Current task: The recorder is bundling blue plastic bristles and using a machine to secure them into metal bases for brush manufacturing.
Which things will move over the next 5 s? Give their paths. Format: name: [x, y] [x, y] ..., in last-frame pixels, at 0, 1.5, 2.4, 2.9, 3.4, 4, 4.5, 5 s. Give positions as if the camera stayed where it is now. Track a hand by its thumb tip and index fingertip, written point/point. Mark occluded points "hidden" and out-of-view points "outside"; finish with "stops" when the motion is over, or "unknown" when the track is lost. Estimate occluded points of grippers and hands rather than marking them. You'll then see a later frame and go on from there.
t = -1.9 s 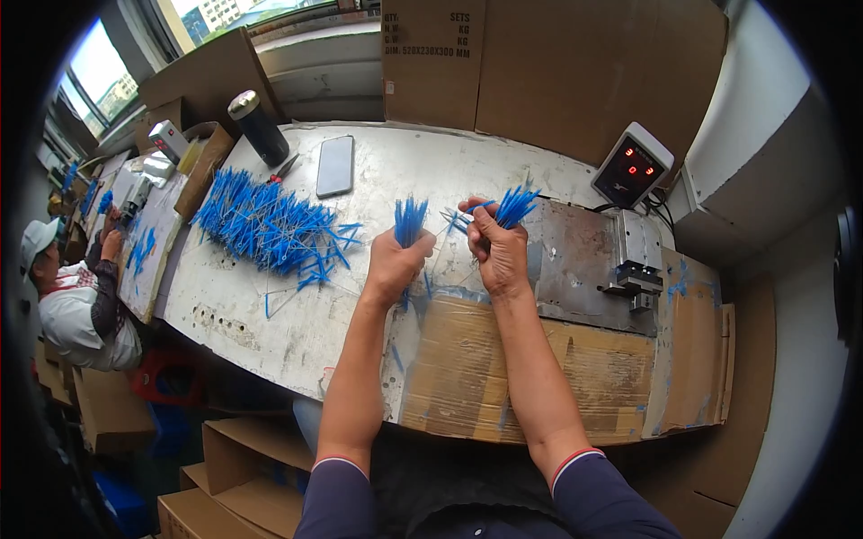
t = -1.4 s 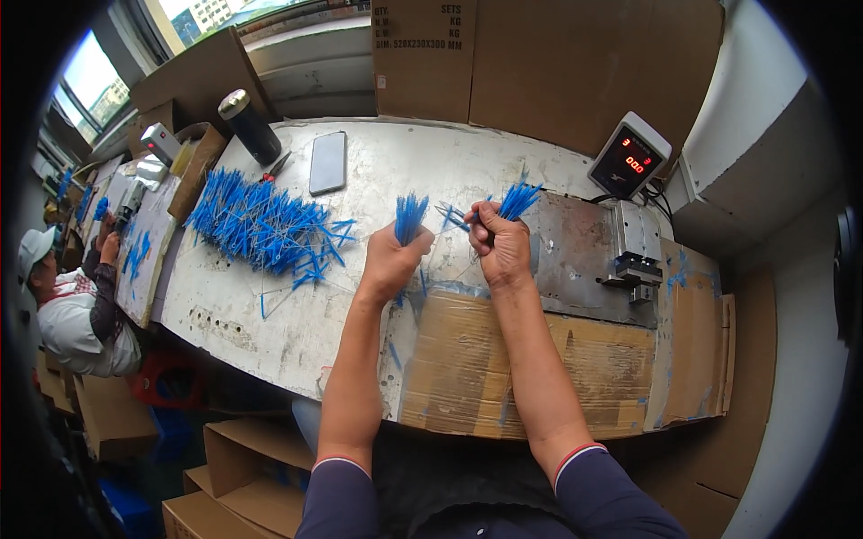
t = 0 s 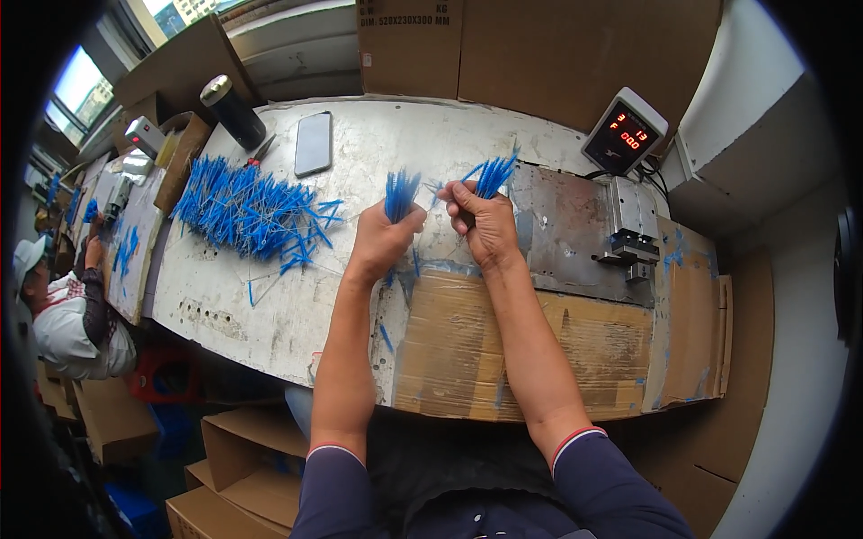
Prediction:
bundle of blue bristles: [399, 202] [379, 197] [408, 210] [403, 209] [417, 211] [416, 213] [409, 207] [406, 207]
bundle of blue bristles: [492, 179] [432, 199] [479, 175] [543, 177] [477, 173] [488, 172] [541, 170] [460, 181]
left hand: [423, 212]/[418, 221] [397, 190]/[403, 184] [422, 217]/[434, 216] [424, 215]/[431, 212] [439, 223]/[441, 218] [440, 227]/[441, 220] [435, 221]/[436, 212] [436, 219]/[438, 199]
right hand: [457, 183]/[452, 186] [409, 219]/[406, 202] [442, 184]/[446, 181] [533, 161]/[521, 164] [445, 186]/[445, 188] [457, 176]/[460, 178] [523, 154]/[513, 167] [430, 206]/[433, 198]

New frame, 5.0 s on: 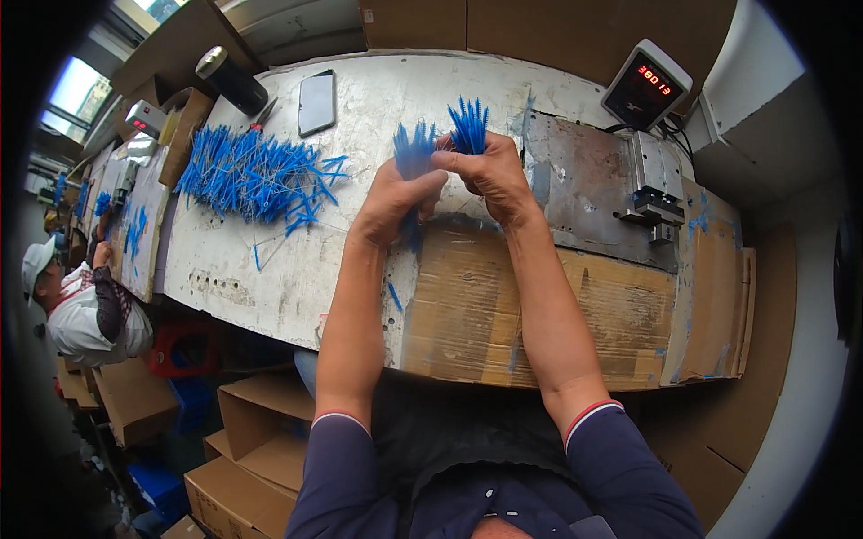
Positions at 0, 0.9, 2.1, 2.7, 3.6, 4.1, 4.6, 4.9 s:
bundle of blue bristles: [413, 159] [413, 158] [406, 155] [349, 157] [357, 154] [335, 150] [319, 157] [336, 154]
bundle of blue bristles: [469, 131] [473, 130] [474, 131] [546, 137] [478, 147] [457, 131] [461, 132] [450, 135]
left hand: [445, 170]/[448, 150] [439, 165]/[450, 158] [432, 158]/[443, 161] [360, 140]/[373, 143] [383, 137]/[386, 134] [364, 138]/[360, 137] [335, 136]/[352, 131] [353, 135]/[365, 136]
right hand: [438, 157]/[442, 149] [440, 153]/[445, 151] [440, 147]/[446, 148] [513, 118]/[515, 125] [438, 142]/[442, 142] [441, 139]/[436, 127] [427, 141]/[423, 140] [424, 150]/[424, 150]

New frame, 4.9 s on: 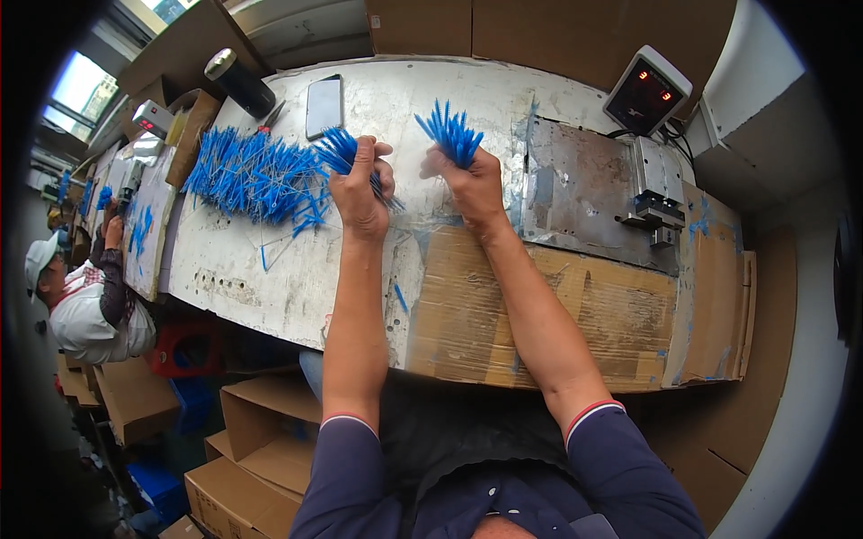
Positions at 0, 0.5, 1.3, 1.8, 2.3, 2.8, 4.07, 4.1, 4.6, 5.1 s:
bundle of blue bristles: [344, 156] [363, 153] [395, 153] [384, 153] [396, 154] [376, 154] [377, 148] [373, 147] [407, 154] [407, 153]
bundle of blue bristles: [456, 140] [464, 146] [466, 139] [497, 129] [465, 140] [514, 129] [449, 148] [457, 141] [464, 136] [477, 135]
left hand: [361, 138]/[373, 139] [355, 141]/[384, 133] [430, 155]/[431, 149] [414, 153]/[413, 147] [427, 154]/[427, 147] [399, 149]/[402, 142] [402, 148]/[410, 149] [397, 142]/[407, 144] [433, 161]/[437, 142] [436, 161]/[440, 145]
right hand: [430, 155]/[431, 154] [447, 163]/[439, 155] [438, 149]/[437, 152] [470, 131]/[462, 135] [437, 151]/[436, 151] [484, 125]/[481, 126] [444, 158]/[438, 153] [446, 154]/[442, 150] [435, 155]/[436, 151] [446, 143]/[442, 145]

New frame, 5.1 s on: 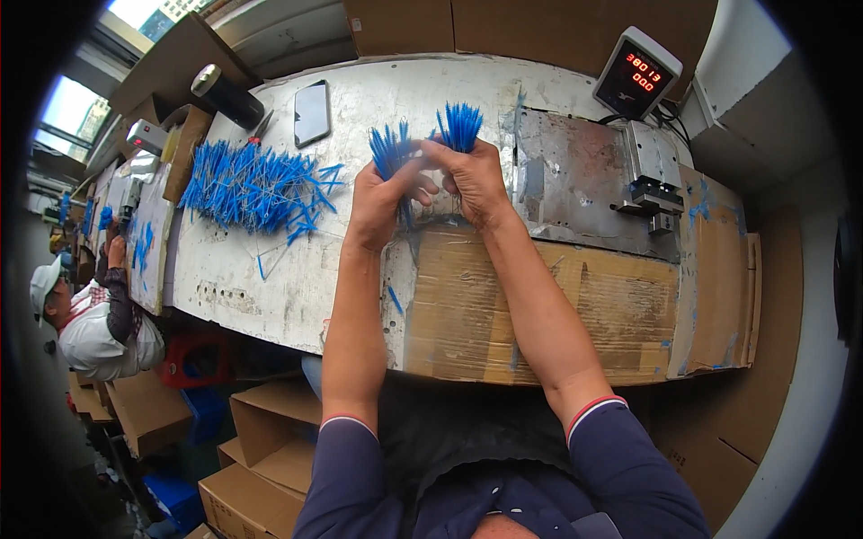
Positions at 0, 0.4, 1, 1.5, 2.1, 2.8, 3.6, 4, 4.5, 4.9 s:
bundle of blue bristles: [391, 155] [401, 156] [395, 157] [387, 156] [391, 154] [365, 158] [345, 155] [368, 155] [336, 158] [327, 158]
bundle of blue bristles: [460, 131] [452, 133] [454, 132] [472, 128] [460, 133] [515, 130] [487, 123] [430, 148] [431, 139] [474, 122]
left hand: [420, 160]/[424, 144] [428, 167]/[427, 147] [422, 161]/[430, 146] [414, 157]/[424, 156] [417, 156]/[428, 161] [378, 143]/[392, 141] [358, 144]/[369, 142] [391, 148]/[387, 165] [355, 146]/[358, 165] [353, 152]/[355, 169]
right hand: [428, 142]/[425, 144] [420, 154]/[422, 152] [422, 150]/[426, 148] [434, 141]/[439, 141] [425, 144]/[430, 147] [488, 110]/[486, 115] [462, 137]/[456, 137] [431, 167]/[451, 164] [433, 159]/[446, 154] [449, 131]/[446, 123]

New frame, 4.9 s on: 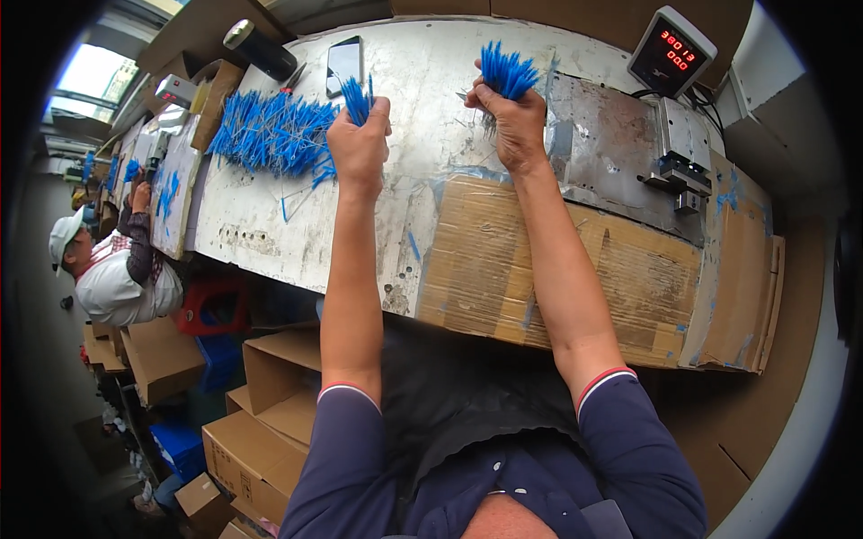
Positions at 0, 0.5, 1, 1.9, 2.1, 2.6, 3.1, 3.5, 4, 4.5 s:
bundle of blue bristles: [357, 104] [403, 255] [369, 193] [407, 103] [424, 106] [416, 103] [441, 108] [430, 106] [419, 104] [410, 106]
bundle of blue bristles: [506, 78] [493, 85] [483, 89] [490, 87] [487, 86] [540, 83] [500, 81] [496, 82] [506, 80] [530, 80]
left hand: [383, 99]/[384, 116] [417, 264]/[400, 268] [391, 196]/[386, 208] [420, 101]/[430, 103] [447, 112]/[448, 114] [432, 104]/[442, 107] [461, 116]/[465, 114] [452, 113]/[455, 111] [445, 106]/[448, 107] [440, 110]/[438, 110]
right hand: [480, 86]/[477, 77] [478, 107]/[469, 99] [459, 110]/[449, 102] [461, 101]/[457, 99] [456, 96]/[456, 95] [520, 78]/[509, 81] [465, 91]/[467, 93] [467, 95]/[468, 97] [475, 91]/[476, 93] [496, 84]/[494, 93]

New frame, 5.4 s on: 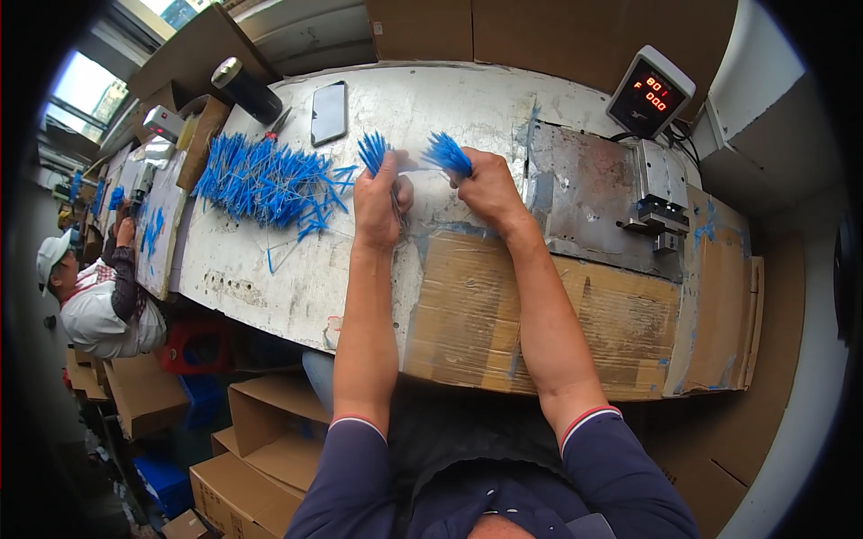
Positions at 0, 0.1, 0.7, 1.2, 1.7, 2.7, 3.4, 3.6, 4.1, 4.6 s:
bundle of blue bristles: [374, 156] [371, 155] [392, 158] [419, 158] [421, 160] [404, 161] [368, 168] [392, 157] [424, 156] [413, 145]
bundle of blue bristles: [452, 156] [455, 152] [469, 146] [467, 147] [467, 146] [467, 146] [515, 145] [494, 143] [479, 141] [514, 141]
left hand: [389, 154]/[405, 156] [387, 153]/[403, 153] [417, 161]/[422, 147] [444, 178]/[445, 159] [440, 171]/[448, 165] [429, 165]/[437, 154] [382, 158]/[388, 146] [411, 158]/[419, 150] [438, 168]/[444, 169] [434, 164]/[440, 166]
right hand: [453, 173]/[450, 167] [452, 172]/[450, 166] [438, 162]/[440, 159] [435, 159]/[437, 155] [435, 158]/[438, 151] [439, 157]/[438, 158] [494, 135]/[487, 140] [463, 143]/[464, 142] [446, 154]/[450, 153] [480, 137]/[482, 138]

